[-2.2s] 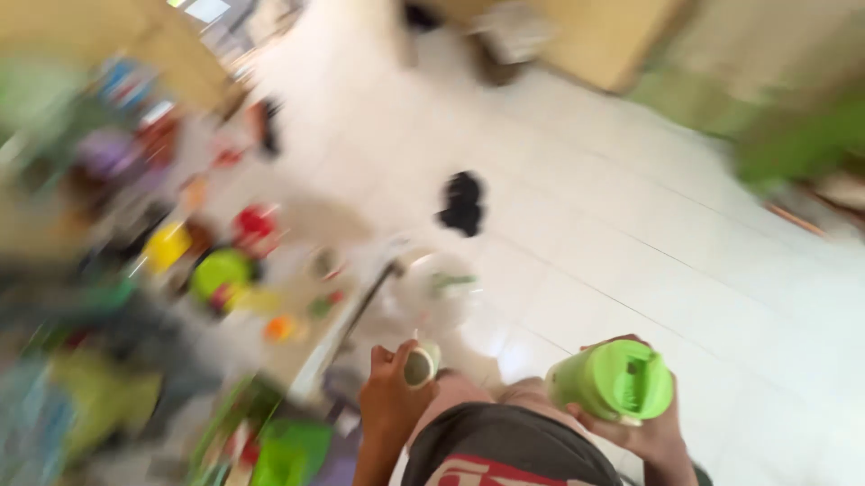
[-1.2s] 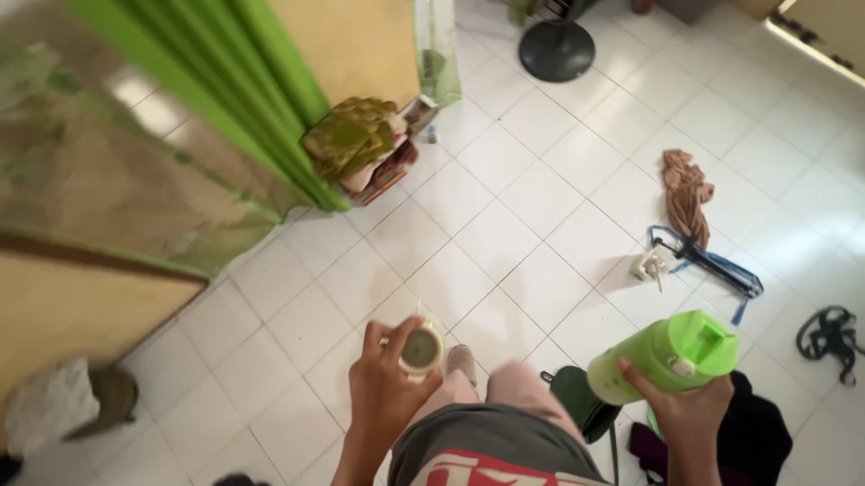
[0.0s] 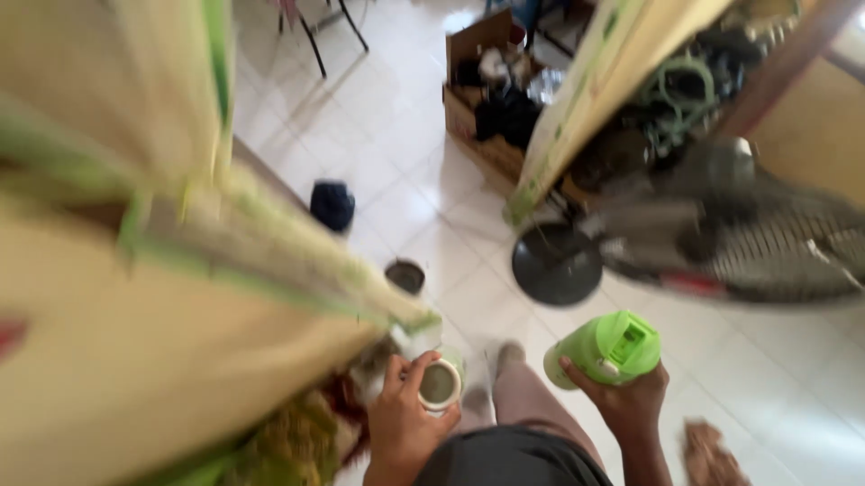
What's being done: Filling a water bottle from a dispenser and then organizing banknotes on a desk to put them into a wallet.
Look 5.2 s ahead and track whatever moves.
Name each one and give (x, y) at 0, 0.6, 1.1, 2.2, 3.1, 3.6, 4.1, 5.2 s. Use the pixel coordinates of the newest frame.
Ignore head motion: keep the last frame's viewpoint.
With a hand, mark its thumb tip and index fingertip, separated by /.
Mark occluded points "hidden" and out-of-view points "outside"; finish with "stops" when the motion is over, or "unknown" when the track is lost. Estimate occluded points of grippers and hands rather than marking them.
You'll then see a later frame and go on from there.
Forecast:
bright green water bottle: (604, 351) (522, 21) outside outside outside outside stops
pale mint thermos: (439, 379) (376, 112) outside outside outside outside outside outside
left hand: (453, 403)/(434, 354) (385, 115)/(364, 88) outside outside outside unknown
right hand: (563, 363)/(607, 330) (499, 46)/(531, 26) outside outside outside outside outside outside

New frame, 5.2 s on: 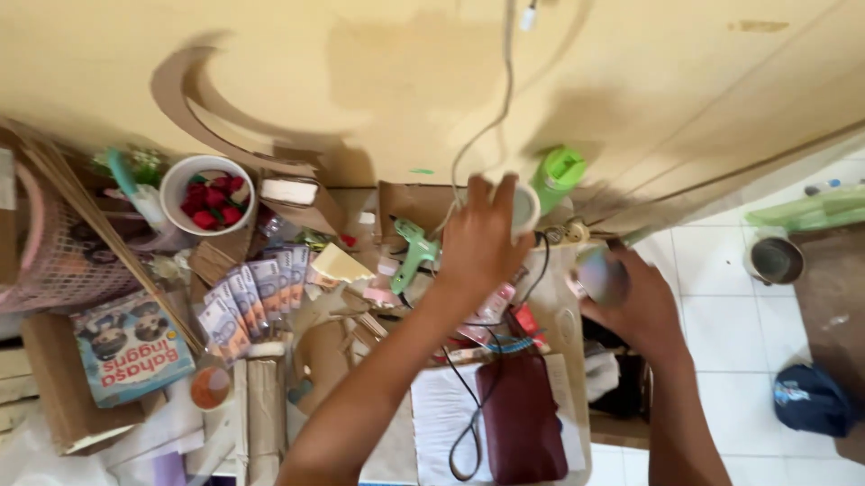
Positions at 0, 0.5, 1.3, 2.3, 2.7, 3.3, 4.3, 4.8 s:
pale mint thermos: (518, 209) (504, 195) stops
small pastel square case: (599, 274) (638, 356) (536, 289) hidden hidden (544, 284) stops
clear plastic wrapper: hidden hidden hidden (490, 304) (488, 313) (510, 415) outside outside
left hand: (525, 233)/(511, 179) (516, 212)/(508, 170) (471, 268)/(466, 249) (454, 384)/(443, 349) (478, 368)/(437, 316) (497, 402)/(521, 396) outside/(614, 485) outside
right hand: (580, 306)/(607, 261) (618, 370)/(655, 327) (536, 309)/(536, 269) (511, 282)/(511, 284) (525, 280)/(521, 280) (525, 406)/(518, 389) outside outside

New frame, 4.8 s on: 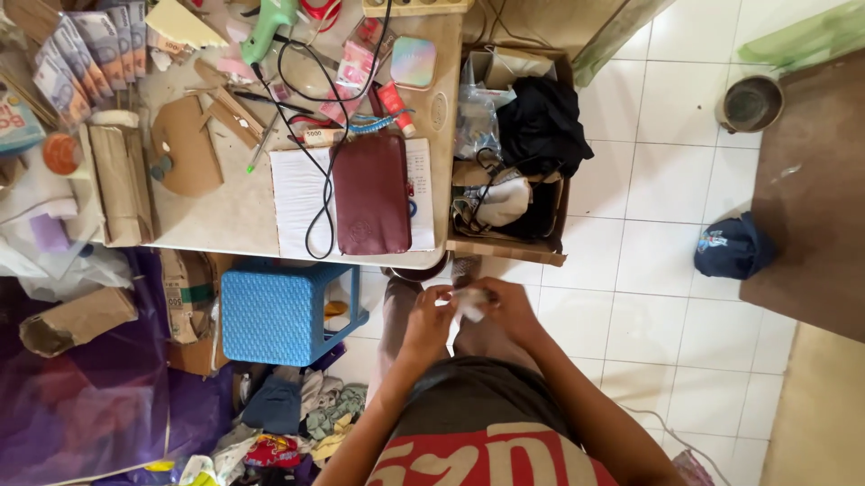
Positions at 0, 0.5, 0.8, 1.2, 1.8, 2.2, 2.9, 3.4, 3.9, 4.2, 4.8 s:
clear plastic wrapper: (468, 302) (558, 226) hidden hidden hidden hidden hidden hidden hidden hidden hidden
maroon wallet: (370, 193) (370, 193) (370, 193) (377, 192) (380, 194) (372, 238) (402, 271) (432, 256) (416, 208) (397, 209) (402, 241)
orange-brown banknotes: (319, 136) (319, 136) (319, 136) (319, 136) (319, 136) (319, 136) (319, 136) (319, 136) (319, 136) (334, 145) (364, 163)
cream foam wedge: (182, 23) (182, 23) (182, 23) (182, 23) (182, 23) (182, 23) (182, 23) (182, 23) (182, 23) (182, 23) (210, 29)
left hand: (454, 301)/(446, 288) (420, 304)/(417, 294) (403, 298)/(403, 286) (362, 242)/(338, 218) (372, 226)/(335, 195) (343, 222)/(371, 213) (381, 236)/(393, 232) (394, 241)/(395, 237) (299, 146)/(308, 133) (309, 145)/(312, 131) (203, 55)/(206, 59)
right hand: (478, 300)/(471, 285) (563, 225)/(565, 218) (556, 208)/(573, 189) (446, 211)/(451, 201) (376, 219)/(385, 201) (343, 261)/(363, 247) (408, 246)/(433, 205) (423, 251)/(424, 251) (416, 213)/(419, 215) (385, 175)/(400, 162) (338, 140)/(349, 132)

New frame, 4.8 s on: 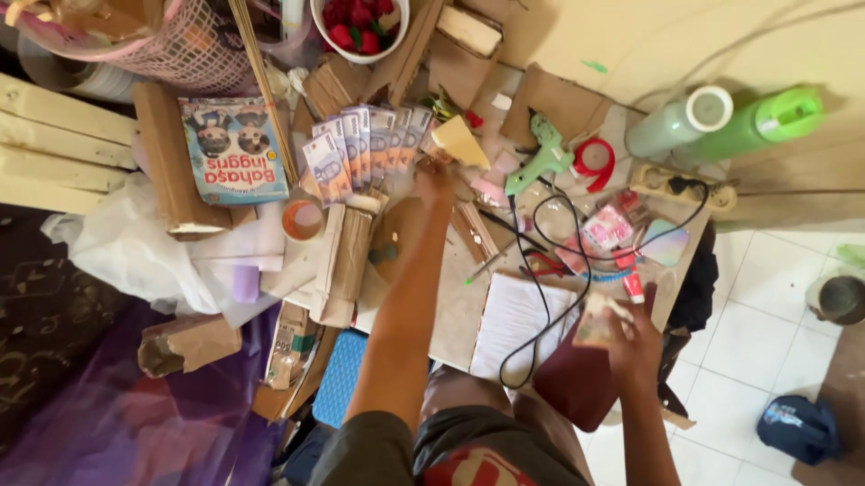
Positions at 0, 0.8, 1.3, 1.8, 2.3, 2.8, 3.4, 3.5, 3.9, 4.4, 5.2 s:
maroon wallet: (578, 381) (578, 381) (578, 381) (578, 381) (570, 345) (558, 317) (646, 427) (647, 431) (684, 431) (680, 421) (645, 419)
orange-brown banknotes: (596, 321) (562, 287) (571, 298) (621, 335) (713, 417) (717, 463) (751, 479) outside outside outside outside
black glue gun cord: (547, 297) (547, 297) (547, 297) (547, 297) (547, 297) (547, 297) (547, 297) (547, 297) (547, 297) (531, 295) (582, 234)
cream foam wedge: (461, 142) (495, 128) stops
left hand: (439, 157)/(436, 158) (533, 273)/(516, 266) (539, 280)/(537, 270) (581, 348)/(611, 324) (661, 434)/(661, 396) (608, 402)/(586, 340) outside/(666, 442) outside/(664, 436) (606, 399)/(610, 370) (524, 324)/(521, 314) (554, 229)/(569, 208)
right hand: (608, 312)/(612, 303) (594, 284)/(589, 281) (608, 300)/(594, 294) (639, 360)/(633, 351) (758, 420)/(774, 410) (756, 456)/(741, 447) outside/(717, 475) outside/(715, 470) (736, 476)/(739, 465) (723, 463)/(730, 451) (663, 444)/(678, 436)

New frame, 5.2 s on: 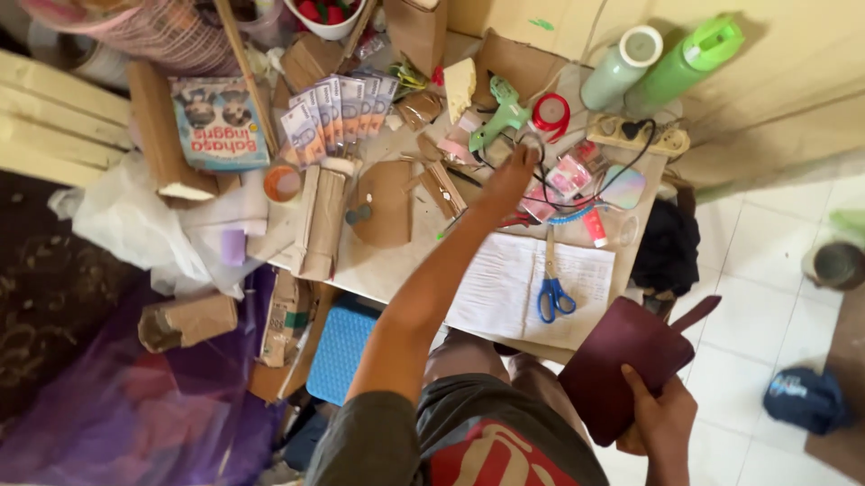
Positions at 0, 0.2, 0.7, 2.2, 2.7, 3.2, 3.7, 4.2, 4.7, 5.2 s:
maroon wallet: (624, 369) (604, 373) (584, 370) hidden hidden (573, 304) (559, 280) (559, 296) (545, 324) (540, 326)
orange-brown banknotes: (630, 440) (606, 442) (587, 439) hidden hidden hidden hidden hidden hidden hidden
black glue gun cord: (541, 175) (531, 176) (506, 194) stops
pen with green tip: (450, 227) hidden hidden outside hidden hidden hidden hidden hidden hidden
roll of brown packing tape: (283, 182) (283, 182) (283, 182) (283, 182) (283, 182) (283, 182) (286, 184) (285, 189) (368, 227) (393, 293)
left hand: (517, 176)/(528, 154) (503, 173)/(517, 156) (461, 205)/(464, 194) outside outside outside (290, 217)/(295, 197) (271, 196)/(274, 193) (352, 228)/(358, 225) (383, 290)/(381, 284)
right hand: (627, 369)/(644, 364) (607, 372)/(624, 370) (587, 368)/(604, 366) unknown

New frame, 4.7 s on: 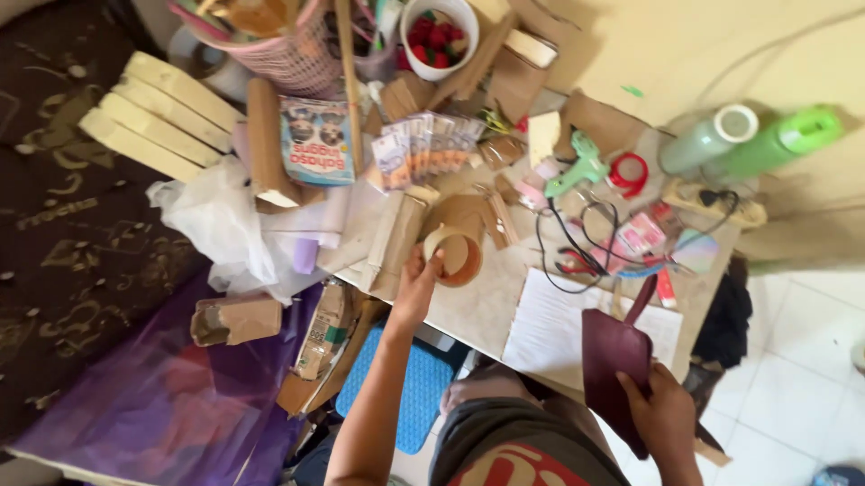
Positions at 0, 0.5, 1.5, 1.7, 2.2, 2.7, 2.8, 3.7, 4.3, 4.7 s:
maroon wallet: (616, 375) (609, 377) (571, 340) stops
orange-brown banknotes: hidden hidden (612, 397) (616, 386) (632, 379) (614, 365) (612, 363) (578, 329) (606, 346) (625, 337)
roll of brown packing tape: (453, 255) (463, 323) (368, 298) (361, 283) (362, 310) (348, 309) (351, 301) (500, 296) (495, 304) (495, 304)
cardboard holder with fan of purple banknotes: (412, 193) (412, 193) (412, 193) (419, 189) (412, 213) (353, 197) (356, 194) (365, 190) stops
long flat cardboard strip: (476, 65) (476, 65) (476, 65) (476, 65) (476, 65) (476, 65) (476, 65) (476, 65) (465, 79) (464, 73)
left hand: (440, 254)/(442, 251) (455, 319)/(451, 312) (418, 252)/(368, 238) (415, 256)/(369, 230) (385, 290)/(366, 266) (373, 281)/(346, 272) (370, 267)/(346, 263) (509, 326)/(508, 308) (464, 123)/(461, 103) (461, 118)/(449, 108)
right hand: (622, 374)/(642, 366) (617, 367)/(626, 365) (616, 351)/(622, 350) (626, 359)/(625, 348) (640, 363)/(670, 345) (624, 348)/(643, 329) (622, 346)/(636, 326) (585, 317)/(602, 293) (623, 332)/(642, 310) (634, 330)/(652, 314)

